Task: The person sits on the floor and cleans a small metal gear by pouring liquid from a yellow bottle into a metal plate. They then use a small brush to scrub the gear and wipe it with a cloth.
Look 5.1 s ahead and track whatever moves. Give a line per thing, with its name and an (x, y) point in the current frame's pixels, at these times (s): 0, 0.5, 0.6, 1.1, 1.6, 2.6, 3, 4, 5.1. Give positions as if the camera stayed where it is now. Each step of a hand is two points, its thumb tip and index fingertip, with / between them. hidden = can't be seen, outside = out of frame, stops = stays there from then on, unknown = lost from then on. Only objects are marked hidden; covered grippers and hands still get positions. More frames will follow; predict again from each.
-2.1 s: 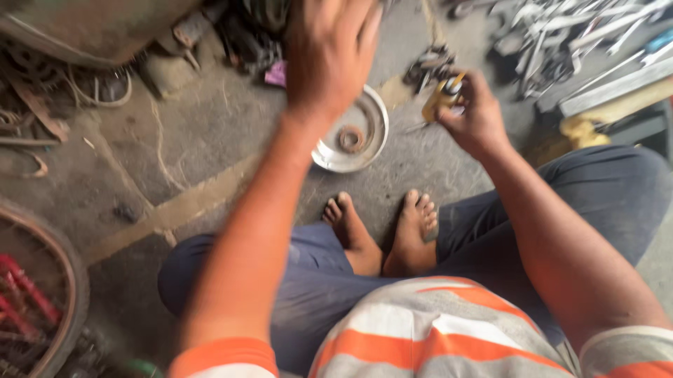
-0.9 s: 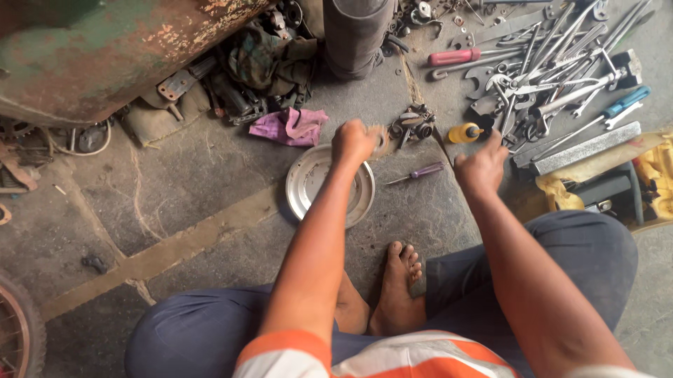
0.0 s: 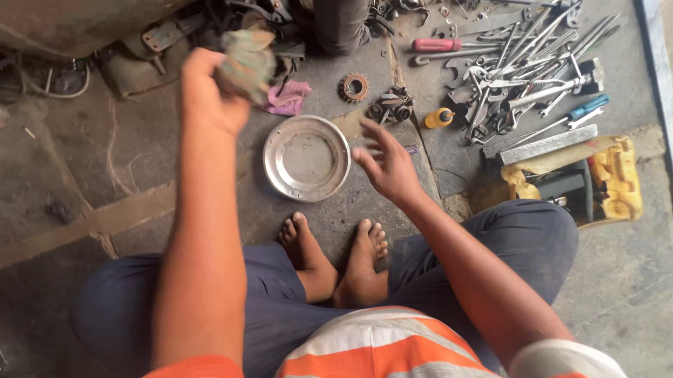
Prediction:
round metal plate: (306, 159) (306, 159) (305, 175) (349, 177) (367, 241) (360, 205) (383, 214) (313, 166) (316, 156)
dirty olive-brown rag: (246, 63) (405, 195) (406, 220) (401, 167) (408, 177) (378, 220) (356, 238) (414, 217) (414, 217)
left hand: (229, 63)/(231, 58) (283, 164)/(272, 162) (286, 173)/(274, 172) (322, 151)/(317, 147) (327, 175)/(325, 162) (319, 174)/(321, 170) (327, 177)/(329, 171) (281, 171)/(281, 168) outside
right hand: (360, 156)/(368, 129) (394, 201)/(395, 187) (394, 228)/(402, 210) (400, 164)/(415, 147) (386, 222)/(371, 206) (374, 209)/(367, 200) (361, 239)/(352, 221) (396, 195)/(409, 183) (433, 120)/(449, 106)

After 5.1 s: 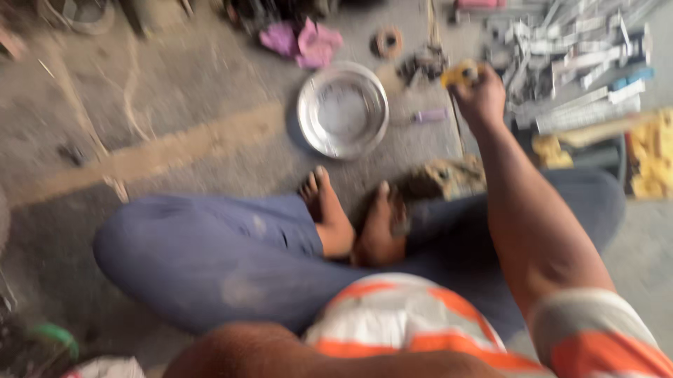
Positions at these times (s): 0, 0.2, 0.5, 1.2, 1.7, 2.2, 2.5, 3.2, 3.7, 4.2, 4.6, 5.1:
yellow squeeze bottle: (460, 76) (467, 92) (481, 65) (456, 84) (448, 106) (400, 141) (374, 142) (360, 137) (351, 136) (349, 145) (357, 141) (354, 145)
small rusty gear: (388, 43) (388, 43) (388, 43) (375, 70) (373, 69) (342, 145) (333, 140) stops
left hand: (431, 330)/(453, 346) (448, 359)/(465, 372) (395, 139)/(390, 142) (374, 79)/(373, 79) (368, 81)/(368, 81) (338, 147)/(339, 147) (293, 124)/(290, 112) (236, 137)/(222, 126) (240, 138)/(225, 128) stops
right hand: (451, 94)/(466, 81) (455, 106)/(472, 85) (467, 83)/(482, 66) (443, 109)/(459, 89) (434, 125)/(450, 107) (400, 154)/(402, 132) (381, 154)/(381, 135) (376, 140)/(372, 130) (368, 139)/(364, 128) (366, 143)/(363, 137) (374, 140)/(373, 134) (370, 144)/(370, 139)

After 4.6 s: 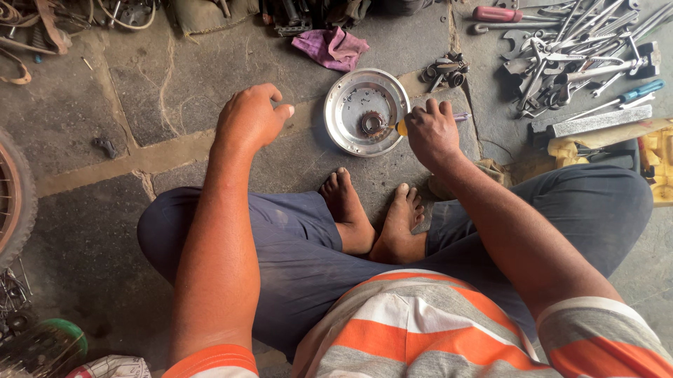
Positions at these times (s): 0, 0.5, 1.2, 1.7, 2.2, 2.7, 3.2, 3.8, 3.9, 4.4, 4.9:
yellow squeeze bottle: (403, 127) (398, 131) (386, 134) (393, 124) (388, 119) (392, 118) (395, 121) (383, 132) (381, 129) (383, 122) (398, 124)
right hand: (413, 129)/(413, 123) (408, 133)/(409, 128) (396, 135)/(394, 128) (404, 127)/(402, 118) (401, 123)/(399, 113) (405, 122)/(404, 113) (407, 124)/(407, 117) (394, 136)/(392, 129) (393, 132)/(389, 124) (397, 125)/(393, 114) (410, 125)/(408, 119)

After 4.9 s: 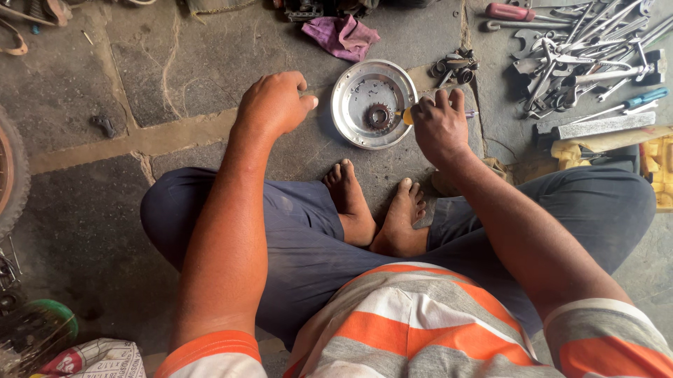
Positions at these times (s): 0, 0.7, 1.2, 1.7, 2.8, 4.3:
yellow squeeze bottle: (408, 117) (396, 112) (403, 111) (426, 123) (484, 78) (437, 15)
left hand: (313, 103)/(299, 87) (315, 104)/(302, 88) (315, 108)/(303, 93) (324, 109)/(314, 89) (409, 145)/(405, 114) (466, 158)/(490, 138)
right hand: (420, 118)/(418, 112) (410, 118)/(406, 106) (418, 117)/(414, 106) (427, 134)/(425, 118) (484, 86)/(501, 68) (600, 110)/(599, 97)

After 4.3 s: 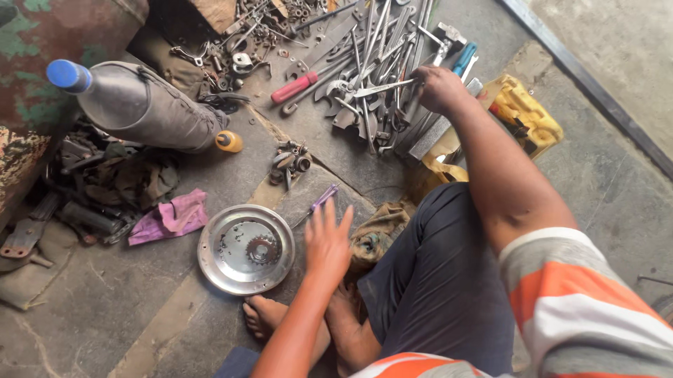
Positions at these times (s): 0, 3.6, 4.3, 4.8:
small green brush: hidden (315, 24) (345, 162) (314, 237)
left hand: (344, 240)/(346, 209) (353, 213)/(358, 178) (372, 233)/(363, 204) (320, 267)/(320, 261)
right hand: (423, 88)/(414, 76) outside (338, 178)/(338, 167) (332, 260)/(328, 250)

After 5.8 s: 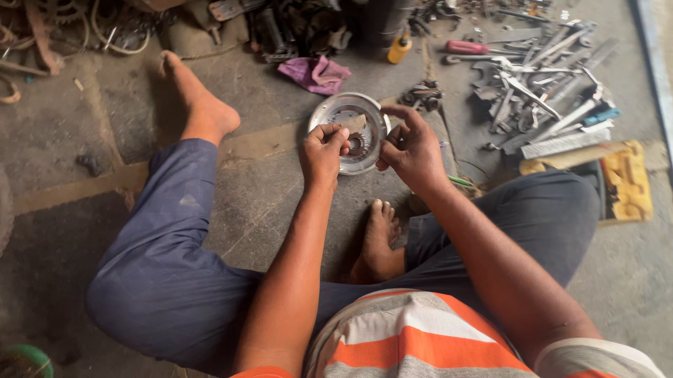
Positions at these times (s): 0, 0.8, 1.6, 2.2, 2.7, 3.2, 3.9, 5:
small rusty gear: (355, 144) (355, 144) (355, 144) (355, 144) (367, 152) (351, 148) (362, 158) (361, 159)
round metal plate: (348, 132) (348, 132) (355, 142) (358, 153) (364, 147) stops
small piece of sandpaper: (354, 124) (341, 124) (406, 138) (412, 134) (428, 147) hidden hidden hidden
left hand: (346, 129)/(344, 129) (334, 131)/(331, 130) (330, 163)/(329, 162) (333, 169)/(333, 167) (360, 151)/(346, 144) (348, 144)/(339, 141) (366, 170)/(362, 154) (353, 155)/(344, 148)
right hand: (383, 148)/(384, 113) (351, 143)/(336, 97) (410, 135)/(409, 136) (420, 132)/(416, 131) (429, 146)/(433, 145) (438, 151)/(438, 149) (444, 153)/(447, 149) (383, 154)/(384, 155)

